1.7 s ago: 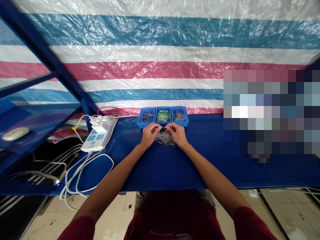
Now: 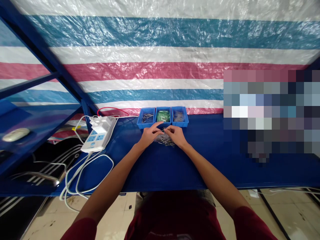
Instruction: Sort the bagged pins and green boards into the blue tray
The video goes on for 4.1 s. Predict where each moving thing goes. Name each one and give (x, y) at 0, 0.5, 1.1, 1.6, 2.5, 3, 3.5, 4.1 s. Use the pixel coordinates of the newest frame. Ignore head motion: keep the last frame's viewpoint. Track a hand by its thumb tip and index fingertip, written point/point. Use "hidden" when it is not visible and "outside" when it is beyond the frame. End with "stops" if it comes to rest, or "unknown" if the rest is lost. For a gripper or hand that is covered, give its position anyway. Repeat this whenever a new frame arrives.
left hand: (164, 133)/(164, 123) (164, 133)/(163, 124) (160, 127)/(159, 134) (160, 127)/(157, 137) (161, 128)/(161, 126) (159, 127)/(159, 124) (162, 127)/(161, 126) (160, 126)/(159, 123)
right hand: (164, 130)/(165, 133) (167, 127)/(168, 131) (168, 126)/(167, 127) (165, 128)/(164, 129) (166, 126)/(167, 134) (166, 127)/(165, 127) (166, 127)/(165, 130) (165, 128)/(165, 130)

